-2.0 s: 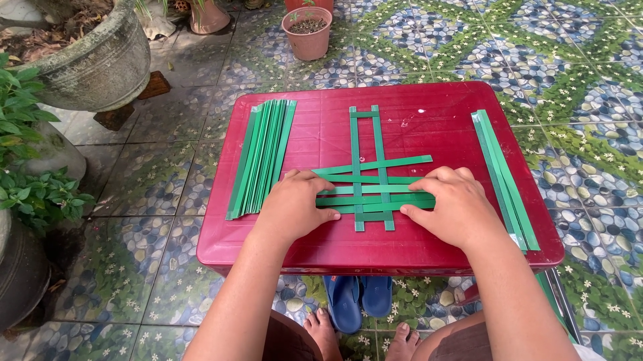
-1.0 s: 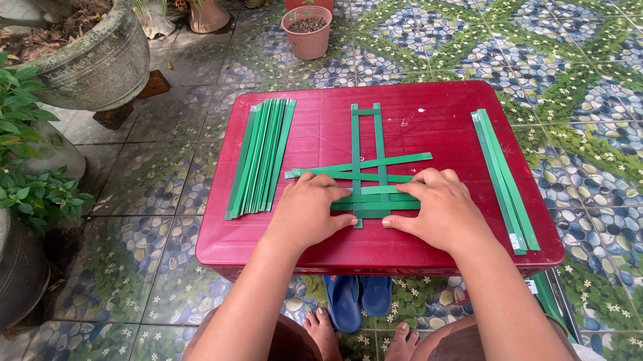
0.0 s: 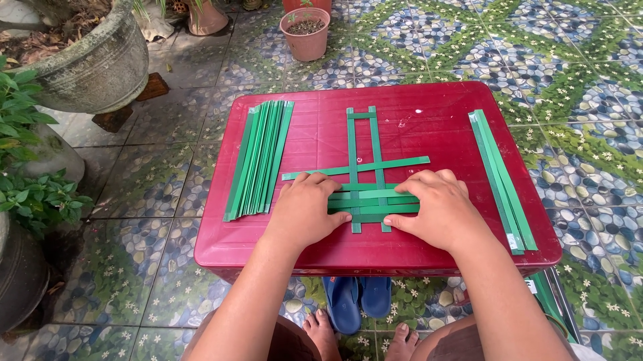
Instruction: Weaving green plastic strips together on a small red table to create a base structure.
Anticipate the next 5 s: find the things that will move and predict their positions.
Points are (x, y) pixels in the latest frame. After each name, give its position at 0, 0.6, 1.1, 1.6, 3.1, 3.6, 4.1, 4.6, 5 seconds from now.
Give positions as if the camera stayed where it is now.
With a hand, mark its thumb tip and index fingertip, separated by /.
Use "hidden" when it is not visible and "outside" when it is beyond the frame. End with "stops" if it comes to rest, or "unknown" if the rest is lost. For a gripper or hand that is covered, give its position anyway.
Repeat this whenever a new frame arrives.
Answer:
green plastic strip: hidden hidden hidden hidden hidden (254, 149) (258, 145) (361, 186) (374, 178)
left hand: (345, 216)/(340, 187) (373, 208)/(352, 166) (367, 213)/(342, 173) (356, 211)/(342, 178) (270, 180)/(255, 172) (250, 178)/(247, 167) (254, 170)/(248, 164) (335, 198)/(340, 185) (330, 195)/(331, 182)
right hand: (389, 220)/(398, 191) (385, 222)/(395, 191) (387, 222)/(396, 190) (387, 221)/(397, 184) (412, 185)/(415, 167) (416, 184)/(418, 166) (415, 184)/(418, 165) (425, 166)/(418, 155) (448, 157)/(446, 159)

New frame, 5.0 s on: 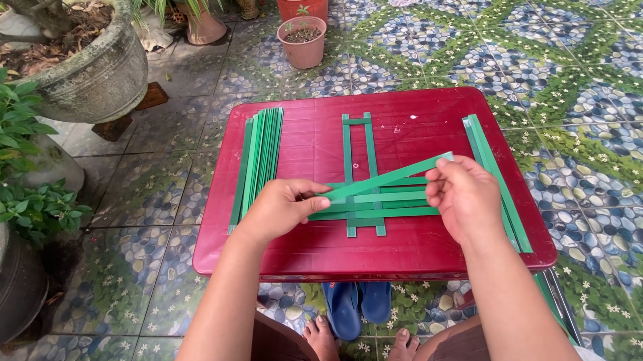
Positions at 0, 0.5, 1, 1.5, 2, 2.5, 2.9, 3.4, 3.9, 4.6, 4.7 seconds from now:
green plastic strip: (370, 183) (307, 156) (286, 163) (316, 167) (359, 178) stops
left hand: (326, 201)/(327, 188) (237, 149)/(241, 156) (223, 151)/(229, 155) (261, 154)/(250, 151) (306, 168)/(286, 159) (370, 206)/(364, 178) (370, 208)/(363, 182) (368, 205)/(360, 178) (269, 192)/(254, 185) (243, 193)/(234, 189) (239, 194)/(233, 191)
right hand: (442, 162)/(440, 164) (401, 190)/(399, 178) (374, 227)/(375, 222) stops

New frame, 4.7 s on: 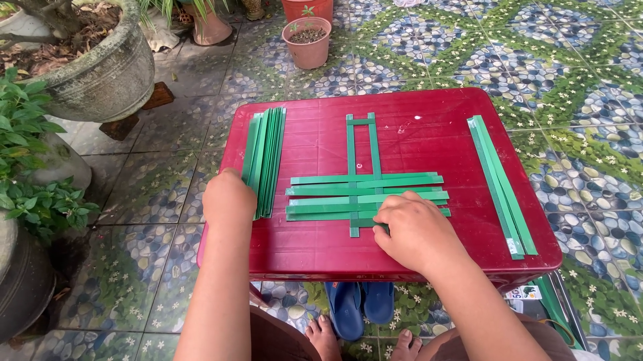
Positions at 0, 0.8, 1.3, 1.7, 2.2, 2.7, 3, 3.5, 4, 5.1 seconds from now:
green plastic strip: (247, 165) (242, 154) (396, 181) (456, 136) (446, 155) (459, 141) (451, 139) (419, 154) (382, 161) (355, 157)
left hand: (242, 193)/(236, 189) (239, 172)/(239, 165) (353, 191)/(368, 185) (326, 161)/(327, 146) (292, 156)/(293, 145) (334, 180)/(327, 159) (351, 217)/(332, 166) (354, 225)/(346, 181) (354, 223)/(346, 180) (351, 221)/(341, 169)
right hand: (380, 227)/(379, 225) (380, 227)/(379, 225) (434, 162)/(428, 166) (501, 128)/(497, 130) (500, 144)/(492, 147) (511, 129)/(499, 131) (498, 124)/(488, 127) (456, 140)/(452, 141) (431, 151)/(448, 157) (390, 171)/(390, 156)

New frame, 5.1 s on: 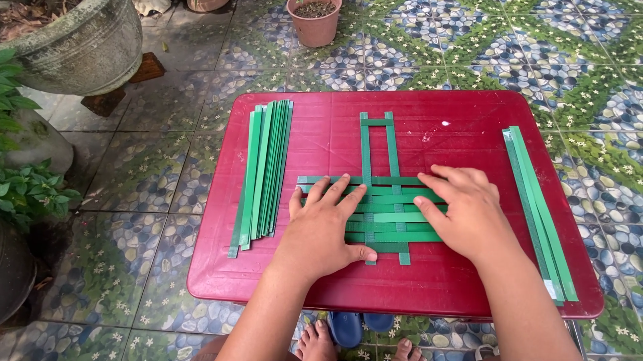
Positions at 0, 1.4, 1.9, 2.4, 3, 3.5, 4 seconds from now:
left hand: (375, 260)/(363, 194) (377, 272)/(363, 202) (371, 251)/(361, 197) (369, 250)/(361, 197) (352, 236)/(355, 205) (339, 228)/(344, 223) (322, 216)/(335, 219)
right hand: (421, 199)/(420, 178) (424, 207)/(425, 198) (423, 203)/(424, 192) (424, 203)/(423, 191) (421, 210)/(421, 194) (428, 240)/(425, 231) (435, 229)/(435, 226)

